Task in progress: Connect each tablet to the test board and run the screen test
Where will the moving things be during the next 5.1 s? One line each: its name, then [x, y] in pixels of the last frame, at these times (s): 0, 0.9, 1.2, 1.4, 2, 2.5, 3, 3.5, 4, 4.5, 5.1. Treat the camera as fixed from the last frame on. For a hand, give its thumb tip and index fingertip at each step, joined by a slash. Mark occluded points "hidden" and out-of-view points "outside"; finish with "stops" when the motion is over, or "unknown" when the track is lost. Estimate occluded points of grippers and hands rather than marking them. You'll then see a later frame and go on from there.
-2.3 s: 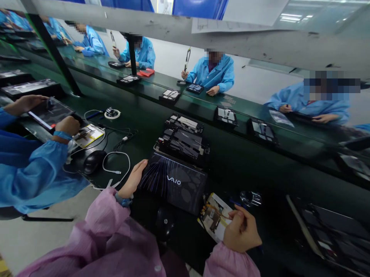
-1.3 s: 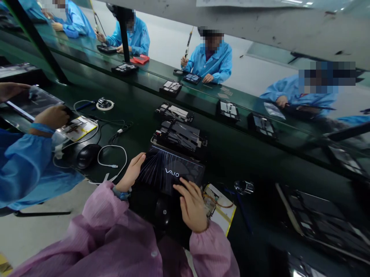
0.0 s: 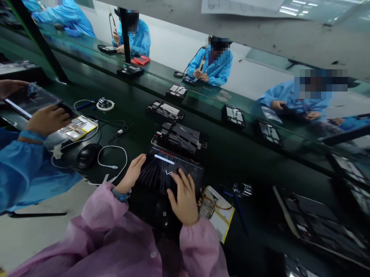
right hand: [170, 188]/[171, 174] [177, 192]/[180, 177] [169, 203]/[166, 189] [188, 198]/[187, 183] [184, 215]/[183, 200] [183, 213]/[182, 199] [189, 214]/[187, 201] [189, 214]/[188, 202] [181, 211]/[177, 197] [166, 193]/[172, 178] [184, 194]/[187, 182]

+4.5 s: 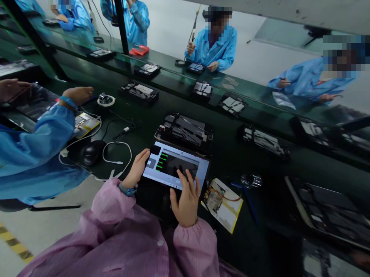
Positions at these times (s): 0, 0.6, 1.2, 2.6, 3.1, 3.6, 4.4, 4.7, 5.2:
right hand: [173, 187]/[179, 172] [191, 188]/[194, 176] [178, 193]/[175, 181] [186, 188]/[186, 178] [184, 193]/[184, 183] [189, 193]/[188, 184] [165, 195]/[160, 184] [157, 196]/[156, 179] [217, 168]/[217, 157]

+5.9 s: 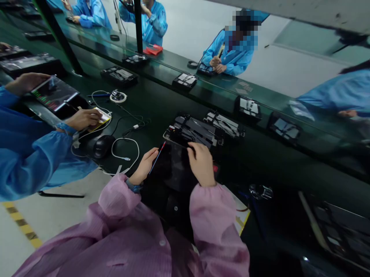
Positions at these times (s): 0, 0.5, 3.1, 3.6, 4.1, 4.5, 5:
clear protective screen film: hidden [182, 168] hidden [210, 226] [188, 176] [186, 174] [185, 172]
left hand: [158, 151]/[160, 150] [152, 146]/[160, 149] [157, 152]/[157, 151] [163, 155]/[161, 154] [156, 151]/[158, 151] stops
right hand: [190, 149]/[187, 145] [170, 155]/[167, 158] unknown

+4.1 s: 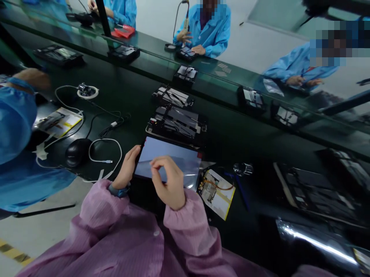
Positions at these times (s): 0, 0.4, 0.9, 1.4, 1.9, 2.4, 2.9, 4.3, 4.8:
right hand: [156, 169]/[154, 171] [158, 175]/[154, 176] [161, 179]/[166, 163] [181, 177]/[176, 170] [195, 198]/[198, 188] [185, 181]/[183, 171] [168, 196]/[166, 184] [180, 205]/[178, 193] [209, 221]/[209, 213]

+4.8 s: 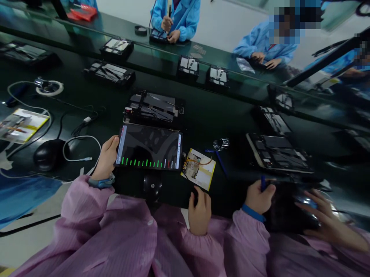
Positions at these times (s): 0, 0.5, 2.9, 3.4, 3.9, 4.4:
small black test plug: hidden [189, 190] [187, 155] stops
right hand: [194, 193]/[195, 187] [187, 191]/[184, 186] [220, 175]/[206, 184] unknown

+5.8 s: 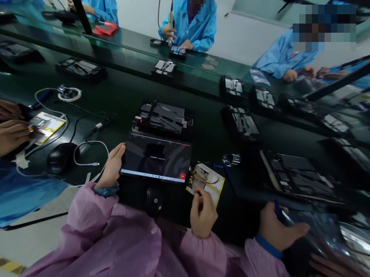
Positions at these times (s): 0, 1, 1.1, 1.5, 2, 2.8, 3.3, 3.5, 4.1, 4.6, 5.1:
right hand: [197, 196]/[193, 184] [147, 185]/[144, 174] [147, 184]/[146, 174] [122, 181]/[124, 165] [168, 187]/[168, 178] [161, 187]/[164, 174] [185, 176]/[186, 165] [187, 174]/[185, 167] [188, 174]/[192, 163] [183, 174]/[192, 162] [182, 174]/[190, 162]

